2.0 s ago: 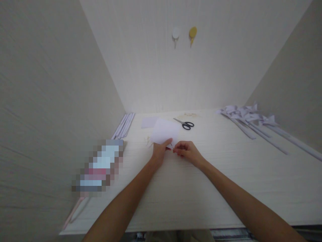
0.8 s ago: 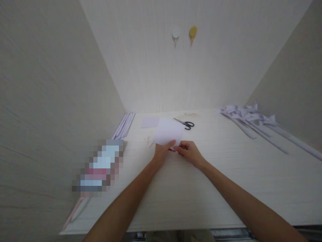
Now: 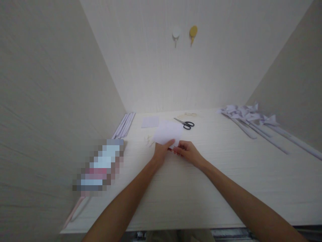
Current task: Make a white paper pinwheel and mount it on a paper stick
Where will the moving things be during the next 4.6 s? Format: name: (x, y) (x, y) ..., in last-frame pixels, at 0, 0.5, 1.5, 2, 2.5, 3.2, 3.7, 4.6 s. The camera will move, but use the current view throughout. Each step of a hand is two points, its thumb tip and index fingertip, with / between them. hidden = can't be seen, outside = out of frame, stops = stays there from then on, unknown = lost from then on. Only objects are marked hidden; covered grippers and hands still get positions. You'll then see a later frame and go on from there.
white paper pinwheel sheet: (168, 134) (167, 135) (174, 137) (174, 138) (175, 137) (176, 137) (179, 148) (182, 153)
left hand: (174, 140)/(172, 138) (170, 136)/(167, 135) (174, 139)/(172, 137) (175, 141)/(174, 139) (176, 141)/(175, 140) (176, 141)/(174, 141) (170, 137)/(175, 141) (181, 155)/(181, 148)
right hand: (173, 149)/(175, 152) (174, 149)/(177, 152) (177, 145)/(178, 145) (180, 139)/(180, 143) (180, 139)/(181, 143) (180, 139)/(183, 140) (182, 145)/(185, 133) (184, 153)/(184, 129)

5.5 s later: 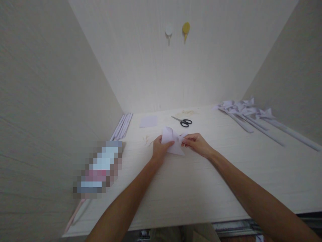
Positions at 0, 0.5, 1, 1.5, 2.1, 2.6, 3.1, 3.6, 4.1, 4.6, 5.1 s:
white paper pinwheel sheet: (175, 141) (175, 141) (175, 141) (175, 141) (176, 141) (177, 142) (180, 149) stops
left hand: (174, 142)/(170, 137) (175, 142)/(172, 137) (176, 143)/(173, 138) (177, 143)/(174, 137) (177, 143)/(174, 137) (176, 142)/(173, 135) (179, 149)/(177, 140) stops
right hand: (182, 141)/(181, 143) (179, 140)/(180, 144) (178, 142)/(181, 146) (177, 142)/(180, 143) (179, 141)/(182, 140) (179, 140)/(187, 126) (182, 150)/(182, 128) stops

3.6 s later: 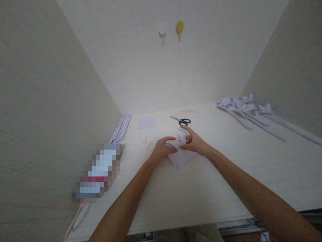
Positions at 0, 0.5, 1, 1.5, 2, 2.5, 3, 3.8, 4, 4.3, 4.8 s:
white paper pinwheel sheet: (179, 149) (179, 149) (179, 149) (179, 149) (179, 149) (179, 148) (173, 141) stops
left hand: (178, 151)/(176, 139) (178, 149)/(175, 139) (178, 149)/(176, 140) (178, 149)/(176, 140) (179, 150)/(177, 141) (178, 148)/(174, 140) (171, 140)/(165, 134) (173, 141)/(168, 136) stops
right hand: (180, 148)/(181, 127) (181, 148)/(180, 128) (181, 148)/(180, 129) (181, 149)/(179, 129) (181, 150)/(179, 129) (181, 140)/(181, 126) (179, 146)/(178, 146) (176, 140)/(178, 144) (175, 140)/(178, 144) (176, 140)/(178, 144) (177, 139)/(185, 133)

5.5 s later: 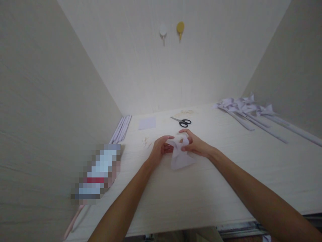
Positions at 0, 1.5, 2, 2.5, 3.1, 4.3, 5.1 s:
white paper pinwheel sheet: (180, 150) (173, 141) (173, 140) (174, 142) (175, 142) (179, 148) (176, 142)
left hand: (168, 137)/(174, 139) (170, 140)/(171, 139) (172, 141)/(173, 141) (174, 142)/(175, 143) (175, 143)/(175, 143) (178, 150)/(178, 150) (175, 143)/(169, 135)
right hand: (182, 150)/(181, 133) (181, 144)/(179, 140) (178, 139)/(179, 144) (177, 141)/(180, 146) (177, 142)/(180, 146) (181, 148)/(180, 136) (178, 143)/(184, 132)

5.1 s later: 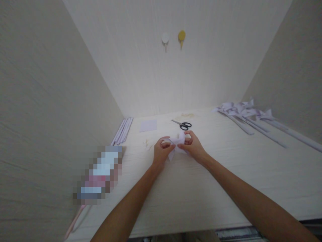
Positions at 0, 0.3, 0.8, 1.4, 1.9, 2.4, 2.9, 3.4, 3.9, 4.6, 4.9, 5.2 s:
white paper pinwheel sheet: (177, 145) (177, 145) (178, 147) (184, 164) (174, 180) (173, 177) (173, 174) (169, 140) (173, 137) (176, 138) stops
wooden toothpick: hidden hidden hidden hidden hidden hidden (146, 140) (182, 132) (178, 138) (180, 139) (189, 134) (182, 137)
left hand: (176, 145)/(170, 138) (176, 146)/(169, 138) (177, 148)/(170, 139) (176, 166)/(181, 151) (167, 178)/(181, 162) (166, 175)/(180, 160) (166, 173)/(179, 157) (168, 142)/(168, 137) (172, 137)/(167, 132) (175, 139)/(173, 138) stops
right hand: (178, 146)/(184, 135) (178, 146)/(185, 136) (179, 142)/(183, 138) (181, 141)/(184, 141) (154, 142)/(153, 142) (145, 143)/(145, 144) (148, 139)/(148, 139) (184, 131)/(185, 130) (181, 140)/(180, 141) (183, 138)/(184, 142) (192, 132)/(193, 137) (185, 136)/(187, 141)

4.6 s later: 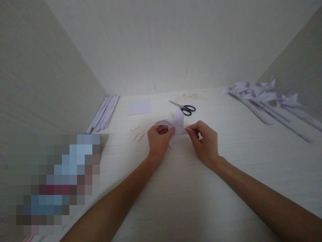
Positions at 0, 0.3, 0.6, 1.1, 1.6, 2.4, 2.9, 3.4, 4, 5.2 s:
wooden toothpick: (183, 128) (195, 122) (186, 126) (181, 129) (182, 128) (182, 128) (183, 128) (182, 129) (181, 130) (179, 130)
right hand: (187, 128)/(188, 132) (200, 120)/(201, 127) (191, 125)/(192, 132) (185, 129)/(187, 135) (185, 128)/(188, 135) (186, 128)/(188, 134) (187, 128)/(189, 134) (186, 129)/(188, 134) (184, 131)/(186, 136) (183, 131)/(182, 137)

